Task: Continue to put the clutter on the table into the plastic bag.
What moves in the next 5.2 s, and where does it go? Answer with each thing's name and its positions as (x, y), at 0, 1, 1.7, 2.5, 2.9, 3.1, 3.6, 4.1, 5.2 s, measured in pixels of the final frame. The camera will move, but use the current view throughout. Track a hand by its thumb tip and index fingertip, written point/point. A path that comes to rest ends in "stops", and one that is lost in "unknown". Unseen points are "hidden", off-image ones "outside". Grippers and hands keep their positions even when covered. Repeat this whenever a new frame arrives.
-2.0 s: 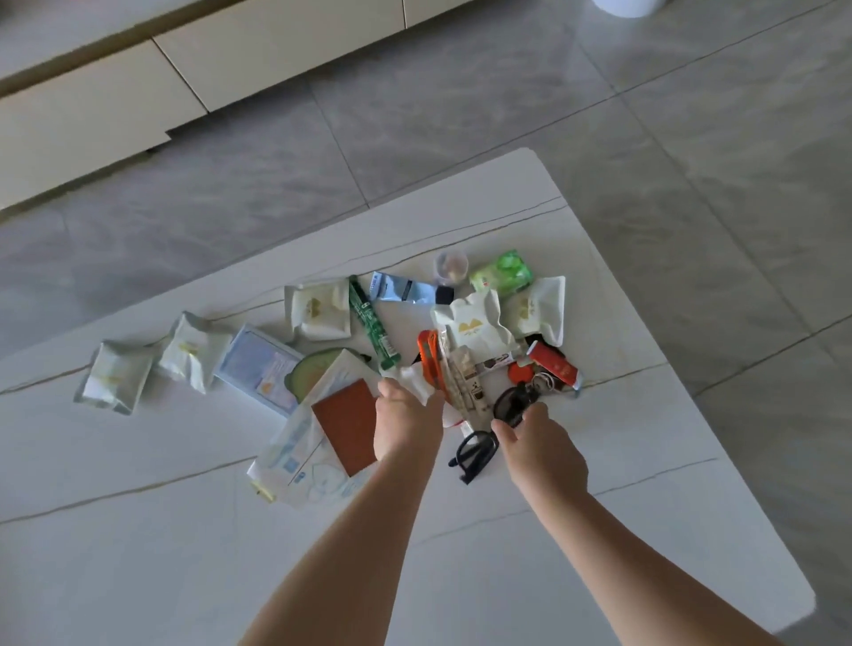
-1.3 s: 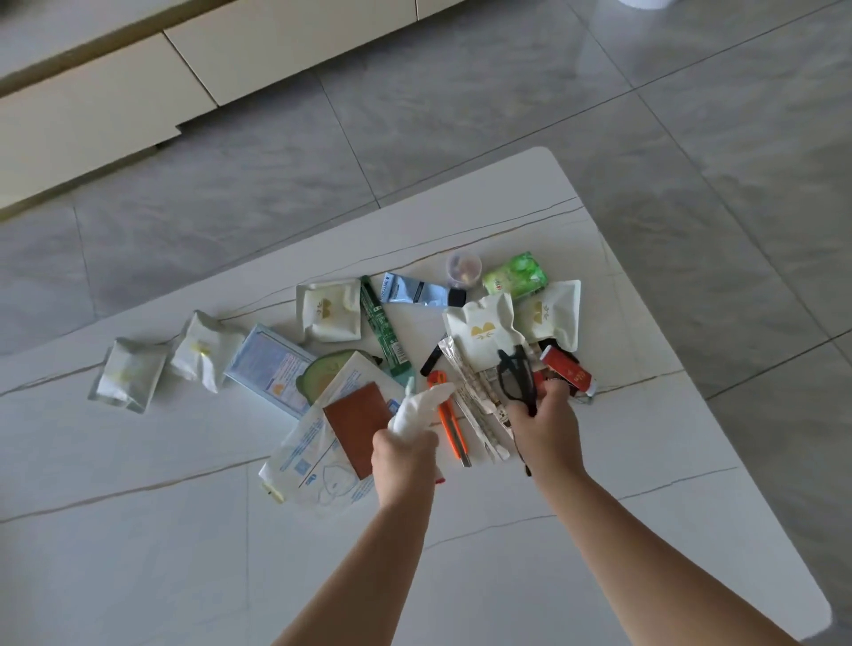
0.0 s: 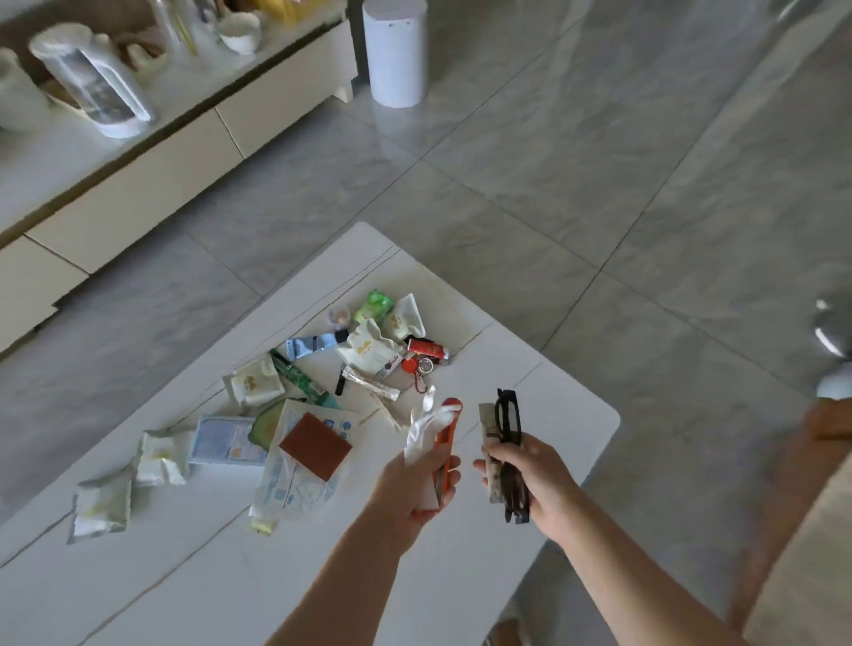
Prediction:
black-framed glasses: (511, 453) outside outside outside stops
crumpled white tissue: (425, 440) outside outside outside stops
orange utility knife: (446, 440) outside outside outside stops
beige stick sachet: (491, 450) outside outside outside stops
left hand: (452, 452)/(449, 446) outside outside outside outside outside outside (462, 512)/(454, 507) (394, 415)/(375, 414)
right hand: (484, 448)/(483, 440) outside outside outside outside outside outside (532, 499)/(526, 492) (430, 354)/(431, 343)

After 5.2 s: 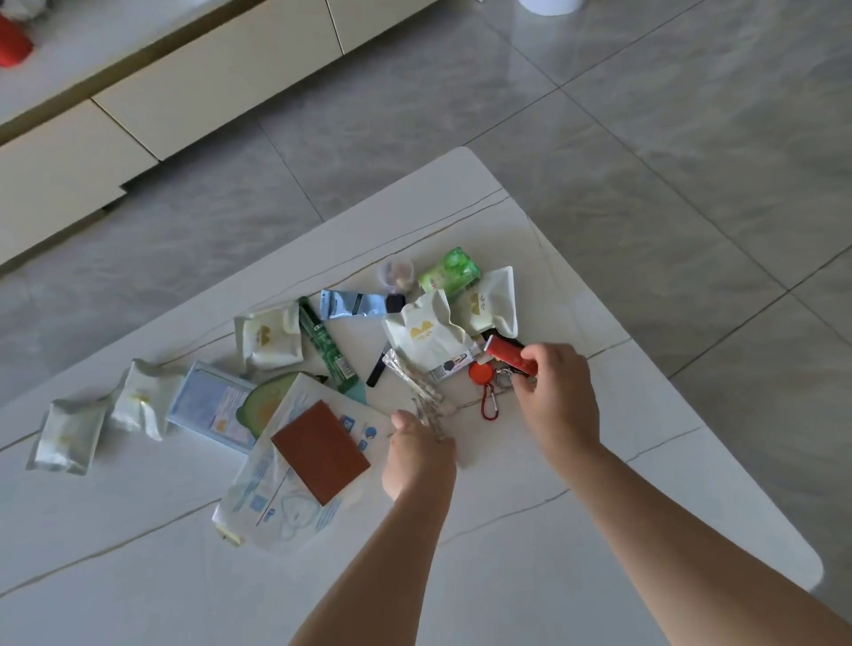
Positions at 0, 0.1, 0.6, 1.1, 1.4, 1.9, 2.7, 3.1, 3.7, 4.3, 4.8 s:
beige stick sachet: (427, 416) (426, 418) (411, 365) (437, 390) (461, 370) (436, 418) hidden hidden hidden hidden hidden
beige stick sachet: (413, 377) (413, 377) (415, 371) (444, 390) (471, 371) (446, 417) hidden hidden hidden hidden hidden
small red packet: (510, 354) (509, 352) (561, 381) (533, 397) (558, 394) (578, 464) hidden hidden hidden hidden hidden
metal keychain: (503, 380) (503, 380) (522, 383) (531, 387) (541, 396) (552, 442) hidden hidden hidden hidden hidden
red badge reel with clip: (483, 382) (483, 382) (483, 382) (483, 382) (484, 374) (470, 432) hidden hidden hidden hidden hidden
left hand: (441, 439)/(414, 428) (433, 447)/(424, 442) (434, 380)/(409, 389) (468, 400)/(457, 406) (491, 369)/(465, 384) (480, 427)/(461, 441) unknown
right hand: (521, 369)/(526, 351) (521, 353)/(525, 338) (551, 381)/(563, 384) (520, 399)/(539, 396) (536, 407)/(540, 387) (532, 453)/(533, 440) unknown

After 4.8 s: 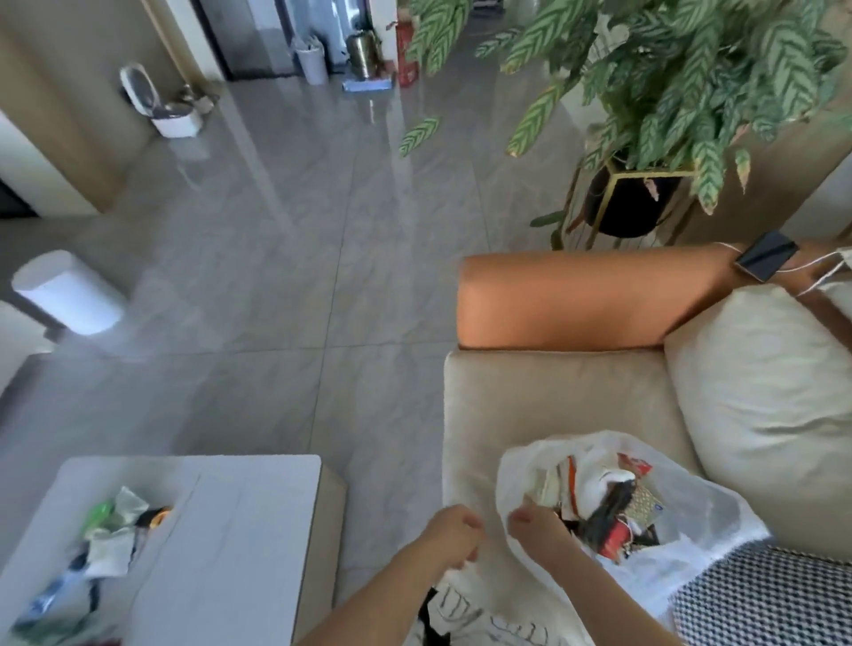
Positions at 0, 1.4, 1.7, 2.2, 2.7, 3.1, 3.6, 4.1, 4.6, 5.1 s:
brown leather wallet: outside outside outside (103, 640) (133, 604) (94, 611) (87, 609) (262, 575) (572, 549) (661, 516)
white and blue face mask packet: outside outside outside outside outside outside (73, 595) (211, 538) (474, 518) (593, 498)
white and teal wipes packet: hidden hidden hidden hidden outside outside (128, 626) (279, 552) (438, 474) (580, 475)
left hand: (484, 529)/(488, 528) outside outside outside outside outside outside/(37, 636) (142, 585)/(161, 566) (444, 529)/(452, 502) (582, 486)/(594, 464)
right hand: (514, 518)/(506, 528) outside outside/(71, 643) outside/(117, 624) (128, 610)/(146, 594) (92, 605)/(109, 599) (90, 598)/(115, 582) (277, 570)/(288, 551) (576, 546)/(579, 535) (661, 529)/(668, 519)

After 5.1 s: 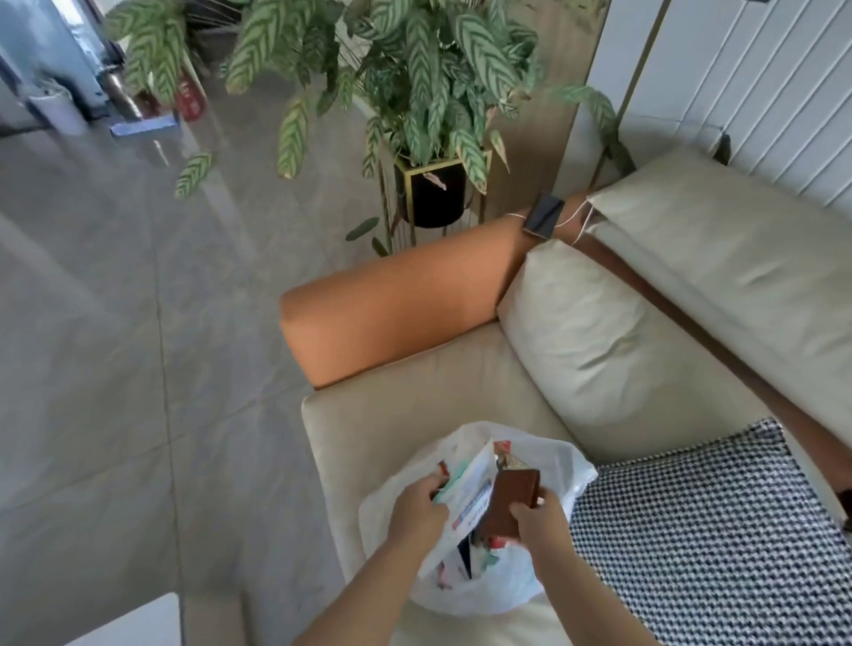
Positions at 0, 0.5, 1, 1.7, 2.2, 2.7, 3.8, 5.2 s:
white and blue face mask packet: (462, 503) (466, 501) (468, 482) stops
white and teal wipes packet: (445, 485) (436, 496) (428, 506) stops
left hand: (437, 508)/(446, 474) (442, 511)/(438, 481) (380, 598)/(376, 567) outside outside outside outside outside
right hand: (518, 513)/(523, 496) (507, 505)/(517, 488) (411, 565)/(408, 548) outside outside outside outside outside

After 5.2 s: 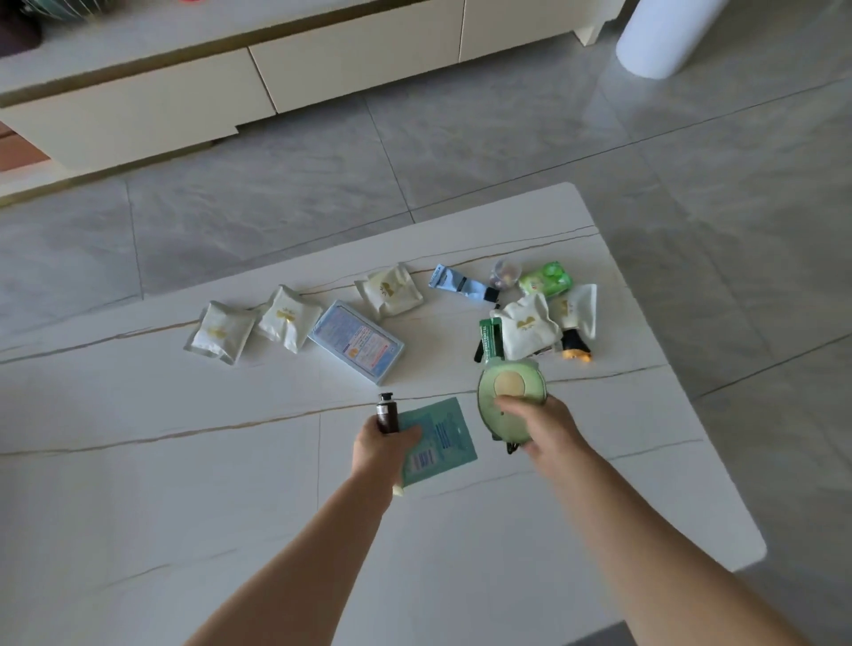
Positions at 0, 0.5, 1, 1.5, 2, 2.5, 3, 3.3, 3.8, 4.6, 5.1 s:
pale yellow tube with black cap: (389, 426) (549, 491) outside hidden hidden outside outside outside outside hidden hidden
teal sachet: (435, 441) (639, 542) outside hidden hidden outside outside outside outside hidden hidden
avocado-shaped pouch: (511, 398) (840, 604) hidden hidden hidden outside outside outside outside hidden hidden
green stick sachet: (491, 341) (845, 459) hidden hidden hidden outside outside outside outside hidden hidden
left hand: (418, 430)/(405, 425) (638, 514)/(610, 510) unknown
right hand: (490, 401)/(499, 392) outside unknown

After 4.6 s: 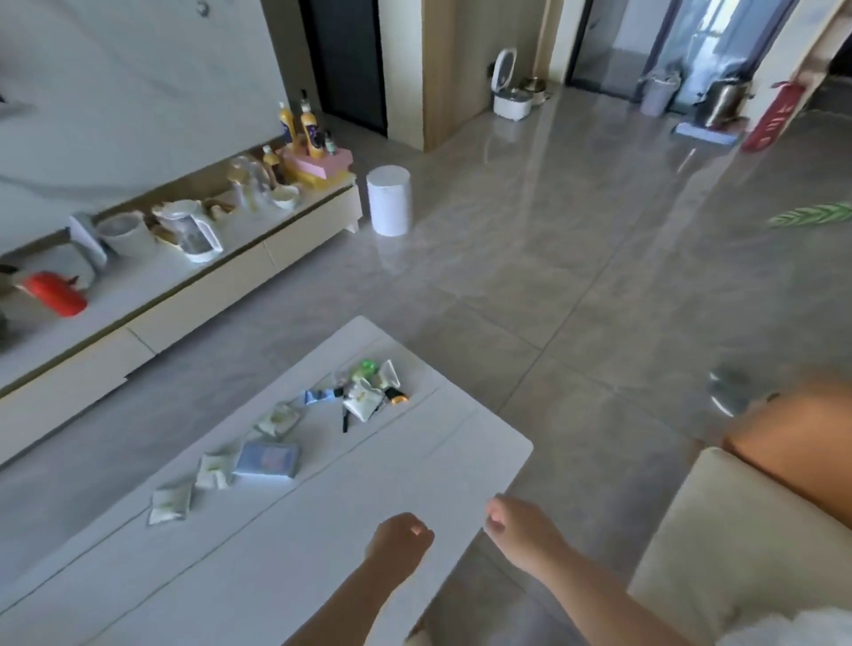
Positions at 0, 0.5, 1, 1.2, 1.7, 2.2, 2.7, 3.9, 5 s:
white pouch with gold logo: (362, 400) (362, 400) (362, 400) (362, 398) (366, 411) (367, 431) (344, 475) (373, 454) outside
white pouch with gold logo: (387, 376) (387, 376) (387, 376) (387, 376) (382, 376) (385, 400) (363, 455) (395, 449) outside
purple battery pack: hidden hidden hidden hidden hidden (359, 402) (359, 402) (427, 429) outside
left hand: (426, 535)/(425, 536) (330, 473)/(332, 481) (355, 424)/(354, 424) (358, 416)/(352, 416) (362, 401)/(364, 406) (362, 420)/(366, 423) (337, 460)/(341, 466) (369, 441)/(376, 444) outside
right hand: (489, 513)/(485, 504) (389, 434)/(389, 435) (384, 400)/(382, 396) (370, 387)/(371, 380) (374, 391)/(372, 385) (381, 395)/(388, 394) (380, 413)/(372, 404) (418, 434)/(421, 428) outside

